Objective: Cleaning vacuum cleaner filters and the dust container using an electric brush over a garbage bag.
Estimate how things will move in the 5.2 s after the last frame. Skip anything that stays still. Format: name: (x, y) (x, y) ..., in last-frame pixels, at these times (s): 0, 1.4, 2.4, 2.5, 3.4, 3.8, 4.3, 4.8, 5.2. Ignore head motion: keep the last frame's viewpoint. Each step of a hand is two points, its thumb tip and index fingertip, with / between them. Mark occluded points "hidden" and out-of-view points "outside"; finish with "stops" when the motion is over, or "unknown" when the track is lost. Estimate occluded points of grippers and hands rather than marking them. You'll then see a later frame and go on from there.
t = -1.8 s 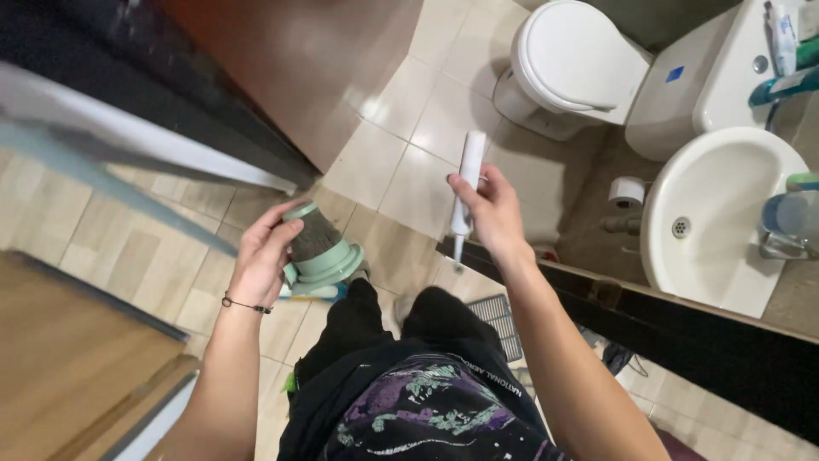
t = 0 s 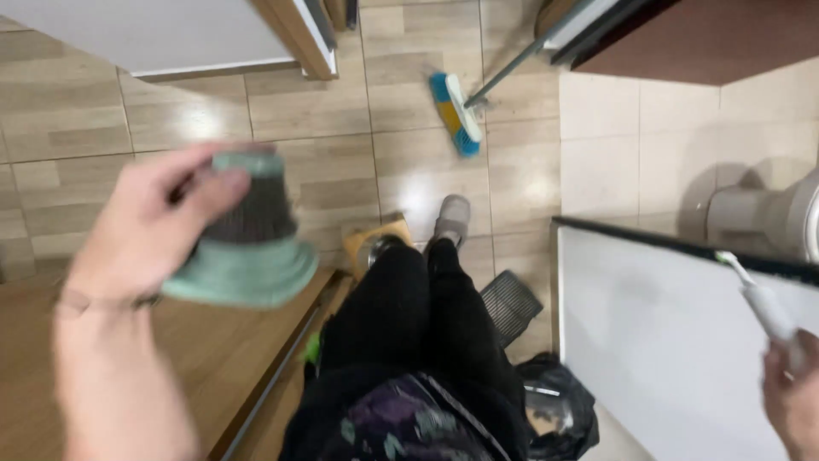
mint-green conical vacuum filter: (243, 230) (564, 182) (559, 230) (576, 267) (568, 297) (546, 327) (611, 350) (682, 435) (661, 419)
white electric toothbrush: (772, 314) (671, 292) (783, 408) (792, 421) (603, 306) (580, 339) (647, 371) outside (705, 426)
left hand: (242, 181)/(269, 147) (571, 164)/(582, 138) (549, 234)/(536, 198) (569, 280)/(547, 241) (531, 323)/(522, 287) (508, 338)/(495, 337) (592, 363)/(583, 357) (667, 415)/(672, 410) (643, 394)/(649, 392)
right hand: (774, 348)/(788, 340) (655, 343)/(651, 296) (770, 411)/(770, 396) (776, 423)/(773, 409) (580, 306)/(591, 308) (564, 338)/(567, 330) (629, 366)/(633, 357) (695, 460)/outside (680, 435)/(686, 422)

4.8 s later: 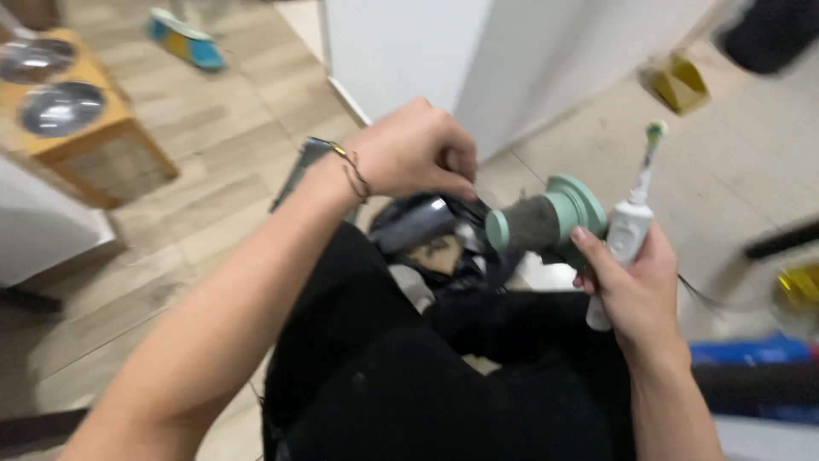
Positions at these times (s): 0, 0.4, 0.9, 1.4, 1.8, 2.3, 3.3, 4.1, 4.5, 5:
mint-green conical vacuum filter: (546, 220) (536, 232) (491, 236) (455, 215) (460, 219) (459, 218) (465, 215) stops
white electric toothbrush: (627, 230) (582, 196) (531, 197) (523, 225) (513, 216) (510, 228) (515, 215) (513, 213) (517, 227) (512, 230)
left hand: (468, 193)/(467, 181) (476, 212)/(482, 206) (476, 226)/(479, 223) (444, 229)/(444, 217) (453, 211)/(453, 220) (451, 208)/(457, 206) (459, 204)/(460, 206) (467, 201)/(465, 208) stops
right hand: (582, 237)/(601, 229) (567, 232)/(564, 212) (512, 217)/(514, 209) (516, 237)/(521, 228) (509, 226)/(502, 212) (507, 239)/(499, 223) (508, 228)/(500, 212) (512, 227)/(503, 213) (516, 241)/(506, 227) (510, 242)/(502, 229)

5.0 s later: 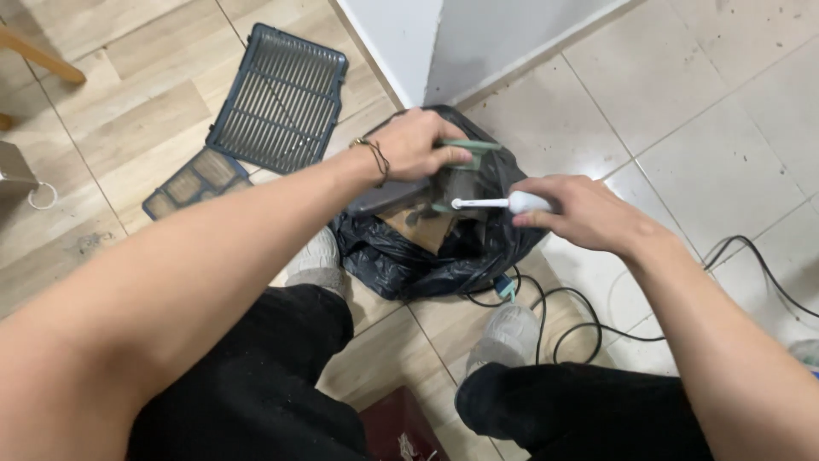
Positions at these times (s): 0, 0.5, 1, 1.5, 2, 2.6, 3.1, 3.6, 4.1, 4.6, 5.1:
mint-green conical vacuum filter: (462, 173) (452, 179) (459, 175) (457, 169) (459, 173) (443, 175) (441, 174) (443, 175) (442, 182) (424, 178) (434, 171)
white electric toothbrush: (525, 202) (517, 205) (528, 186) (520, 190) (518, 184) (516, 176) (506, 190) (499, 199) (503, 179) (512, 174) (515, 186)
left hand: (466, 158)/(469, 157) (473, 164)/(461, 169) (470, 152)/(462, 165) (468, 148)/(462, 162) (470, 148)/(456, 167) (464, 155)/(450, 167) (457, 154)/(447, 166) (463, 155)/(450, 167) (458, 155)/(446, 165) (439, 159)/(442, 149) (443, 154)/(443, 161)
right hand: (518, 221)/(512, 198) (510, 225)/(504, 198) (517, 205)/(514, 182) (507, 209)/(504, 186) (509, 201)/(501, 179) (503, 195)/(497, 175) (489, 206)/(486, 185) (486, 218)/(483, 195) (495, 196)/(490, 176) (501, 191)/(497, 169) (507, 204)/(499, 183)

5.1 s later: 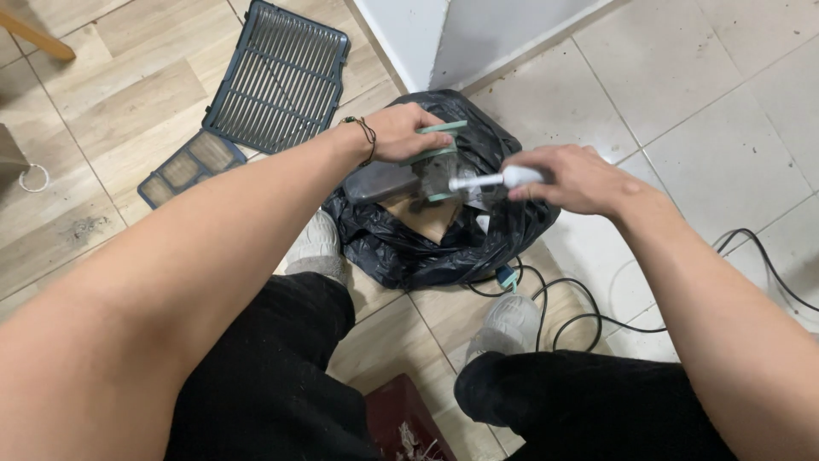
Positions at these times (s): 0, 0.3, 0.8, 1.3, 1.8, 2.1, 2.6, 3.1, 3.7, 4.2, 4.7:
mint-green conical vacuum filter: (436, 160) (440, 163) (442, 167) (412, 149) (403, 151) (405, 154) (436, 157) (436, 160) (436, 162) (442, 160) (440, 156)
white electric toothbrush: (518, 177) (517, 168) (511, 179) (519, 206) (522, 222) (520, 215) (529, 160) (506, 171) (497, 182) (505, 176) (505, 174)
left hand: (446, 142)/(446, 150) (447, 144)/(454, 149) (450, 153)/(457, 153) (418, 141)/(421, 134) (400, 144)/(401, 140) (403, 144)/(404, 144) (439, 141)/(431, 150) (441, 144)/(432, 156) (443, 148)/(432, 159) (443, 148)/(445, 153) (439, 141)/(446, 133)
right hand: (510, 195)/(502, 173) (503, 185)/(498, 164) (500, 197)/(494, 176) (526, 226)/(527, 193) (528, 231)/(535, 229) (524, 226)/(530, 230) (527, 173)/(524, 155) (502, 187)/(495, 160) (493, 192)/(486, 171) (500, 189)/(493, 168) (498, 189)/(493, 166)

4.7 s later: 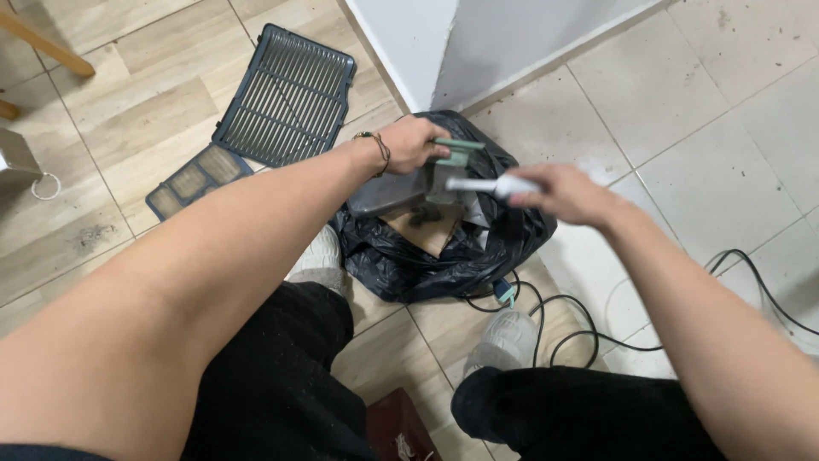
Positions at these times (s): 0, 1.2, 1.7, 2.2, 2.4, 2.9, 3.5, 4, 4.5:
mint-green conical vacuum filter: (450, 169) (451, 171) (445, 163) (426, 162) (432, 163) (446, 162) (448, 163) (451, 161) (429, 162)
white electric toothbrush: (513, 187) (507, 183) (509, 186) (515, 182) (513, 185) (500, 205) (513, 198) (504, 199) (525, 232)
left hand: (449, 154)/(456, 148) (449, 151)/(451, 150) (443, 147)/(444, 146) (428, 147)/(429, 141) (434, 151)/(439, 145) (444, 146)/(455, 137) (442, 147)/(454, 141) (446, 140)/(450, 152) (427, 146)/(430, 143)
right hand: (506, 201)/(502, 179) (506, 197)/(499, 174) (506, 199)/(499, 178) (515, 201)/(506, 171) (510, 205)/(503, 172) (494, 226)/(507, 216) (513, 218)/(515, 206) (512, 219)/(515, 223) (518, 242)/(524, 230)

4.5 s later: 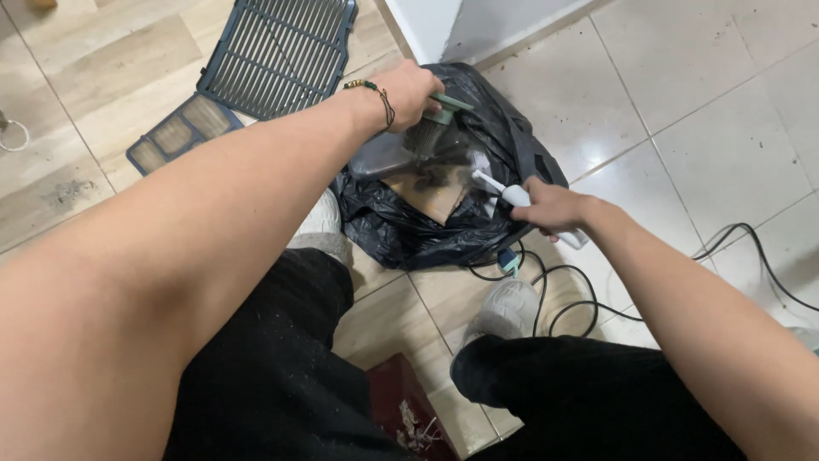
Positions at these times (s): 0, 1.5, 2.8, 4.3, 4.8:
mint-green conical vacuum filter: (433, 124) (416, 129) hidden hidden (400, 198)
white electric toothbrush: (527, 205) (544, 221) (527, 193) (550, 190) (554, 192)
left hand: (432, 106)/(435, 104) (414, 113)/(414, 108) (458, 188)/(457, 158) (464, 151)/(470, 140) (483, 160)/(489, 154)
right hand: (520, 215)/(526, 203) (538, 220)/(546, 233) (518, 188)/(535, 207) (542, 179)/(547, 205) (543, 178)/(550, 204)

